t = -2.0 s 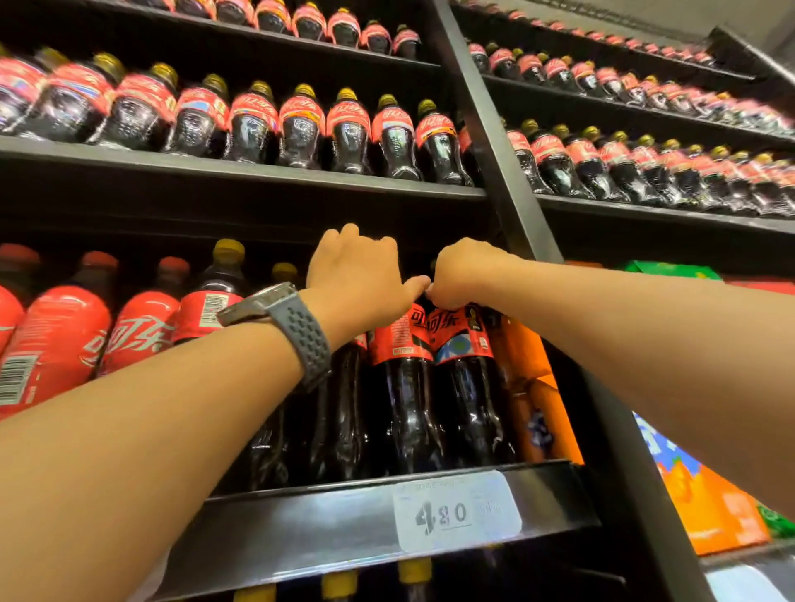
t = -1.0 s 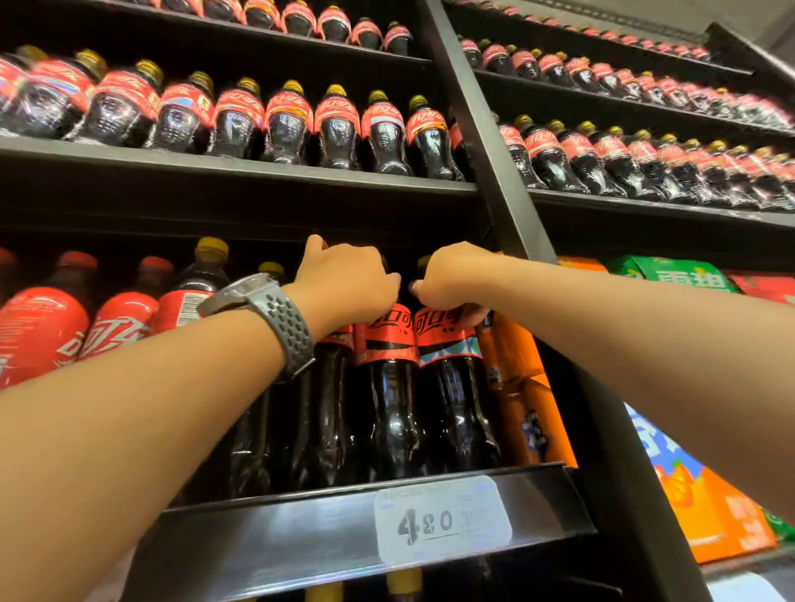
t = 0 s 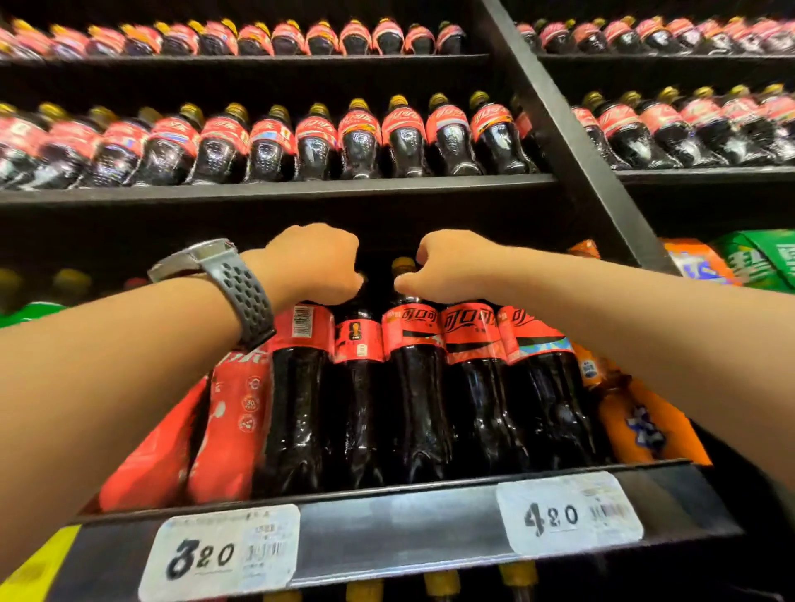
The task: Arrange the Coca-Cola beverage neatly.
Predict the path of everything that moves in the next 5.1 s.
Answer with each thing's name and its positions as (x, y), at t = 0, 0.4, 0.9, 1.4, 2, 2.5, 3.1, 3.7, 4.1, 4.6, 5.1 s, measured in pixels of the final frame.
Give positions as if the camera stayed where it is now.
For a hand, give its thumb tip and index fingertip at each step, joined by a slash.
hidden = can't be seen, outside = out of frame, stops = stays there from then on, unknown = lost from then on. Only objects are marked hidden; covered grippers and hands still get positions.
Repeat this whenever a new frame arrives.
red-wrapped Coca-Cola bottle: (234, 410) (234, 410) (234, 410) (234, 410) (163, 406) (181, 406) (193, 401) (210, 399) (224, 396) (239, 392) (244, 391)
left hand: (362, 274)/(348, 257) (369, 289)/(354, 286) (361, 278)/(350, 284) (328, 262)/(306, 253) (313, 283)/(291, 271) (293, 287)/(291, 285) (299, 274)/(288, 285) (270, 287)/(244, 285) (255, 285)/(246, 287) (266, 288)/(250, 283) (258, 276)/(245, 275)
right hand: (397, 280)/(421, 273) (379, 296)/(422, 289) (379, 286)/(421, 287) (371, 257)/(383, 243) (324, 290)/(355, 278) (336, 270)/(346, 266) (334, 272)/(349, 265) (262, 282)/(299, 274) (267, 269)/(303, 277) (266, 272)/(294, 275) (278, 272)/(302, 271)

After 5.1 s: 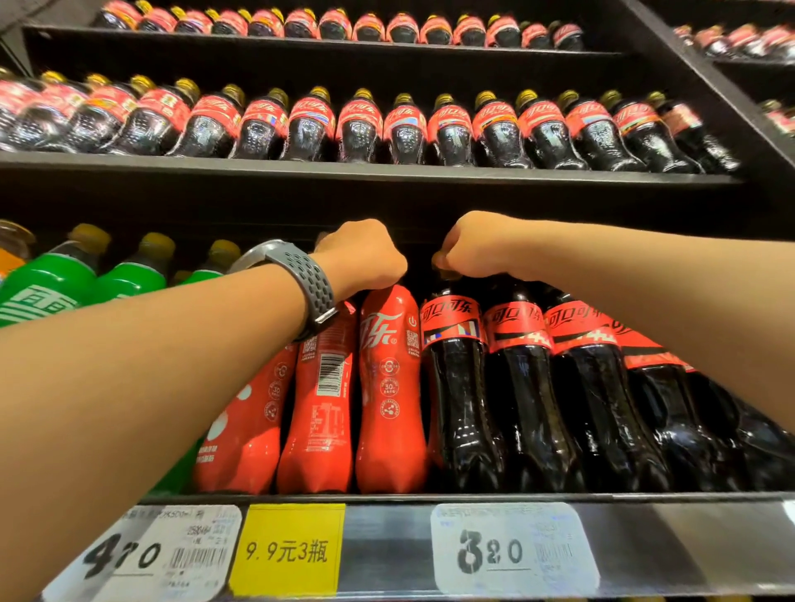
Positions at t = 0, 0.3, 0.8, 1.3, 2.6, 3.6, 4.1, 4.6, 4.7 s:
red-wrapped Coca-Cola bottle: (391, 379) (384, 375) (390, 378) (395, 376) (394, 377) (396, 377) (389, 378) (369, 405) (369, 405)
left hand: (401, 262)/(385, 261) (401, 255)/(383, 257) (412, 253)/(389, 250) (369, 237)/(362, 240) (348, 266)/(330, 268) (357, 259)/(332, 255) (355, 265)/(335, 253) (294, 218)/(300, 220) (266, 219)/(271, 221)
right hand: (430, 259)/(444, 260) (423, 256)/(440, 254) (430, 263)/(444, 259) (439, 268)/(450, 266) (372, 267)/(393, 258) (384, 265)/(398, 262) (386, 263)/(399, 261) (331, 225)/(340, 220) (294, 227)/(311, 225)

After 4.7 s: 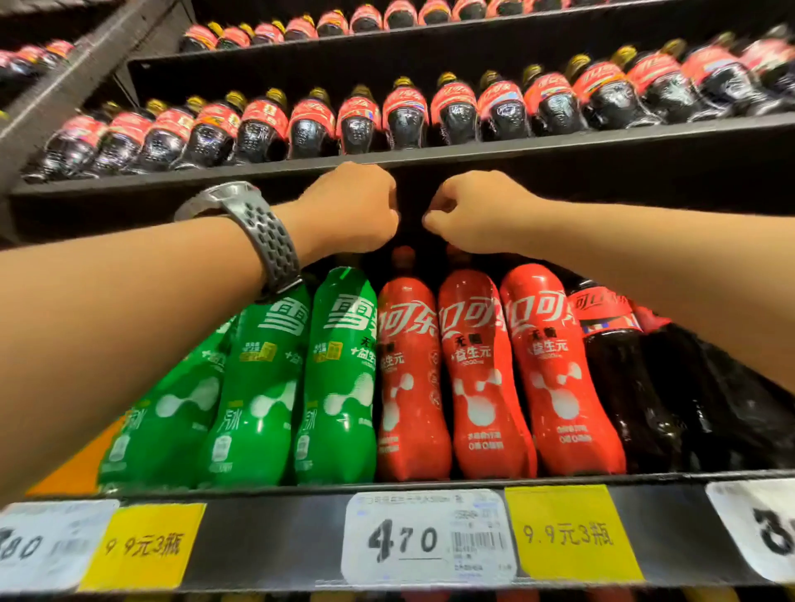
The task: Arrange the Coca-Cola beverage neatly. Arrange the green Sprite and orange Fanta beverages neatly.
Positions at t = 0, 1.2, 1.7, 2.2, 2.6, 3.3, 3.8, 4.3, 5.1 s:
green Sprite bottle: (340, 370) (340, 370) (341, 368) (353, 370) (365, 383) stops
green Sprite bottle: (263, 379) (273, 370) (281, 370) (293, 371) (292, 371) (281, 373) (270, 371) (241, 384) (241, 384)
green Sprite bottle: (174, 403) (174, 403) (174, 403) (174, 403) (177, 375) (176, 374) (173, 372) (183, 376) (183, 376)
orange Fanta bottle: (81, 465) (81, 465) (81, 465) (81, 465) (81, 465) (81, 465) (81, 465) (81, 465) (91, 370)
left hand: (395, 210)/(393, 213) (317, 229)/(308, 233) (325, 249)/(281, 249) (306, 244)/(294, 249) (273, 252)/(232, 242) (261, 253)/(240, 243) (247, 239)/(236, 239) (116, 238)/(104, 236) (114, 254)/(111, 234)
right hand: (422, 215)/(430, 213) (372, 239)/(395, 231) (330, 245)/(351, 243) (322, 253)/(358, 244) (284, 236)/(322, 228) (275, 246)/(295, 241) (272, 249)/(296, 244) (153, 219)/(185, 221) (104, 255)/(176, 226)

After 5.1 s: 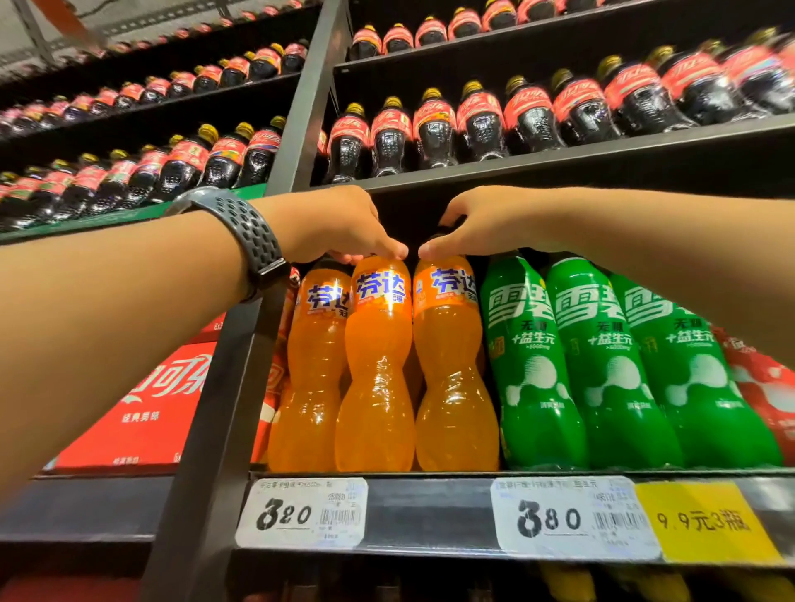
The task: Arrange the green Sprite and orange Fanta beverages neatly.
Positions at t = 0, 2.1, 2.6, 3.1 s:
right hand: (412, 250)/(438, 221) (318, 257)/(326, 237) (314, 250)/(332, 238) (323, 235)/(345, 230)

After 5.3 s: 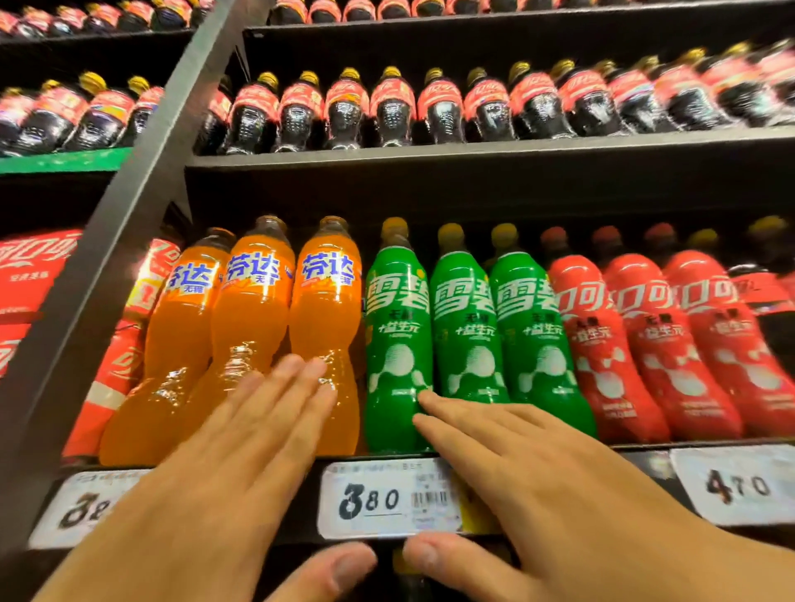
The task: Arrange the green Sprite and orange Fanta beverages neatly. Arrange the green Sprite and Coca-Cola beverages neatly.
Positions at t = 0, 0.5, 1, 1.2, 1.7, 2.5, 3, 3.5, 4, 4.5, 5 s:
green Sprite bottle: (534, 340) (534, 340) (534, 340) (534, 340) (534, 340) (514, 345) (530, 345) (548, 341) (594, 358) stops
green Sprite bottle: (470, 340) (470, 340) (470, 340) (470, 340) (470, 340) (446, 347) (447, 350) (456, 350) (456, 367) stops
right hand: (403, 538)/(416, 446) (538, 470)/(521, 421) (625, 480)/(599, 471) (680, 461)/(598, 414) (652, 288)/(646, 267) (495, 230)/(504, 233) (491, 226)/(514, 235) (499, 209)/(514, 213) (588, 240)/(601, 230) (594, 231)/(600, 232) (601, 217)/(610, 218)

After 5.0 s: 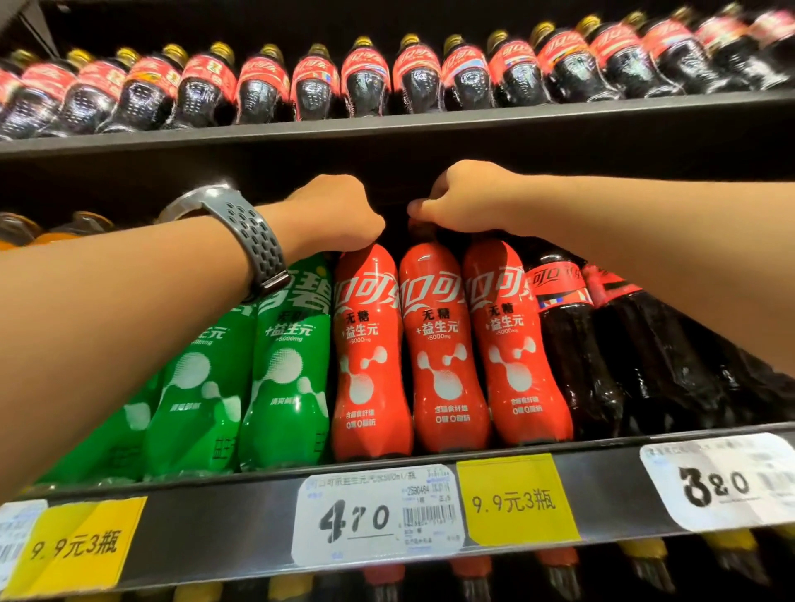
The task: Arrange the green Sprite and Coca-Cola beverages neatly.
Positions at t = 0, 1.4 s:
red-wrapped Coca-Cola bottle: (369, 344) (366, 362)
left hand: (380, 218)/(356, 220) (466, 216)/(461, 202)
right hand: (404, 206)/(432, 206) (555, 184)/(537, 191)

